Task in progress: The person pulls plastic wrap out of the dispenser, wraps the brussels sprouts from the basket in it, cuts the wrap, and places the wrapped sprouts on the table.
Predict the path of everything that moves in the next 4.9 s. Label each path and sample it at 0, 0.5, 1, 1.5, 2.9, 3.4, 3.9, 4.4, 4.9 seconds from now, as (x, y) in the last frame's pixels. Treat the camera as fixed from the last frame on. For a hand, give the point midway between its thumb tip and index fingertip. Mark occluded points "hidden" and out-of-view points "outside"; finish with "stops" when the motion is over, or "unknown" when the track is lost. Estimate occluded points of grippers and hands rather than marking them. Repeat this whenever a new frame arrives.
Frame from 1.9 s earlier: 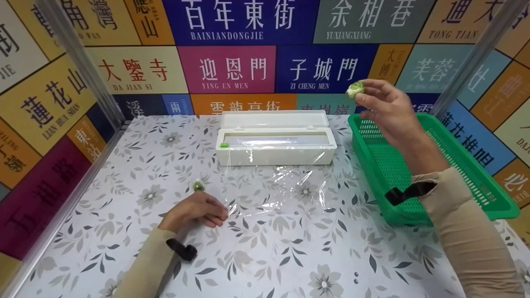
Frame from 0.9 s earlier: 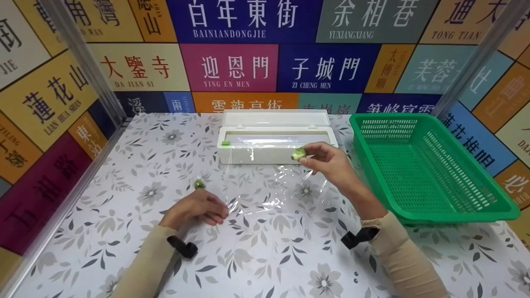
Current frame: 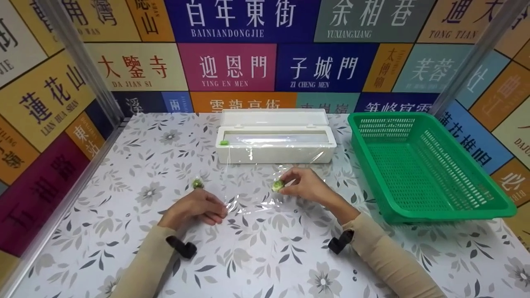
left hand: (230, 206) (230, 207) (230, 207) (228, 205) (231, 203) (233, 193) (233, 189) (235, 191) (245, 183)
right hand: (285, 183) (284, 190) (290, 188) (317, 192) (327, 200) (327, 193) (325, 188) (325, 188) (319, 181)

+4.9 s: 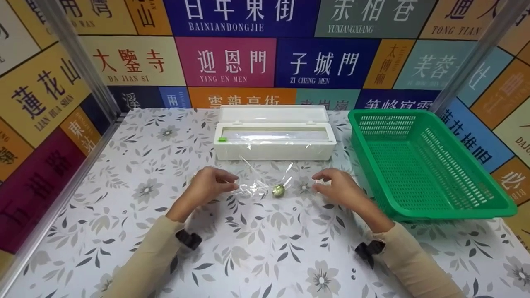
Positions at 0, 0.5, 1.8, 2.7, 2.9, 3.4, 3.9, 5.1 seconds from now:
brussels sprout: (278, 191) (278, 191) (278, 182) (277, 176) (277, 173) (278, 170) (277, 166) (277, 162)
clear plastic wrap sheet: (274, 180) (275, 179) (276, 172) (277, 169) (277, 168) (278, 167) (277, 164) (277, 161)
left hand: (243, 180) (271, 183) (280, 178) (280, 171) (282, 170) (279, 166) (279, 164) (279, 158)
right hand: (318, 179) (296, 185) (286, 181) (287, 171) (288, 170) (286, 168) (286, 165) (285, 159)

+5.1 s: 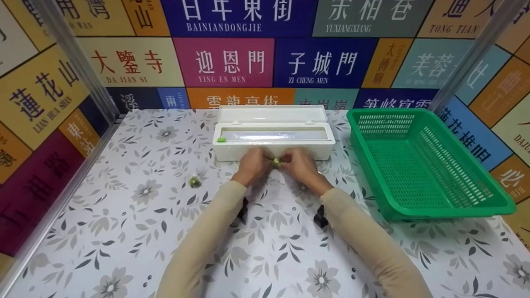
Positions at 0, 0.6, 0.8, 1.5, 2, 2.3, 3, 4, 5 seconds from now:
green slide cutter of the dispenser: (221, 140) (221, 140) (221, 140) (221, 140) (221, 140) (221, 140) (221, 139) (233, 140) (261, 140)
left hand: (278, 157) (259, 148) (242, 141) (231, 135) stops
right hand: (284, 159) (286, 152) (283, 147) (262, 138) (243, 134) (237, 133) (226, 135) (238, 136) (264, 136)

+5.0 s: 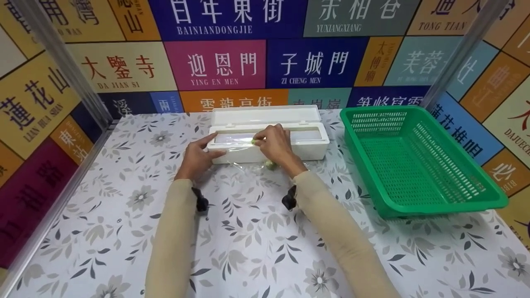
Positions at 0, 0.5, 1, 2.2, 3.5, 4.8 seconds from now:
green slide cutter of the dispenser: (255, 142) (261, 141) hidden (291, 141) (325, 140) (324, 139)
left hand: (227, 138) (227, 138) (227, 137) (227, 138) (226, 137) (219, 147)
right hand: (258, 138) (265, 137) (267, 133) (295, 136) (327, 129) (334, 140)

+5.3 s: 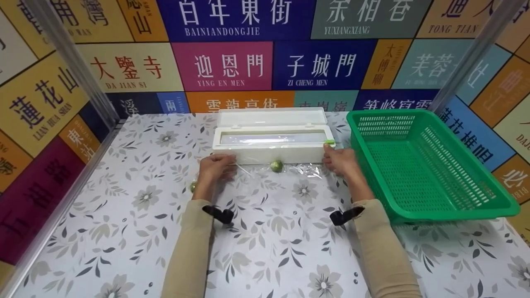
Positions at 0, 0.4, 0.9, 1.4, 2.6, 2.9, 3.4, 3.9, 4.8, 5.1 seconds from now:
left hand: (238, 153) (236, 155) (234, 156) (233, 147) (235, 176) (234, 176) (230, 158) (249, 151) (277, 162) (276, 163)
right hand: (330, 147) (325, 148) (326, 148) (325, 143) (330, 166) (330, 166) (329, 153) (313, 148) (280, 163) (279, 166)

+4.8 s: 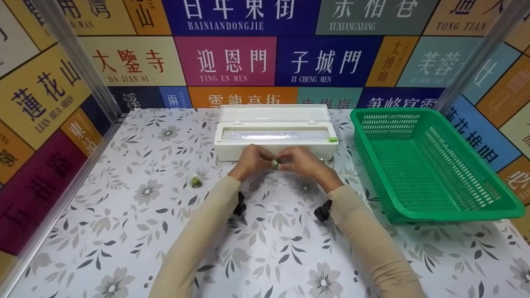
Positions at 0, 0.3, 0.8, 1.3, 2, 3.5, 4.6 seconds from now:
brussels sprout: (276, 163) (276, 165) (274, 169) (278, 167) (274, 171) (274, 176) (279, 176)
right hand: (282, 160) (280, 162) (282, 167) (284, 163) (285, 164) (279, 170) (285, 159)

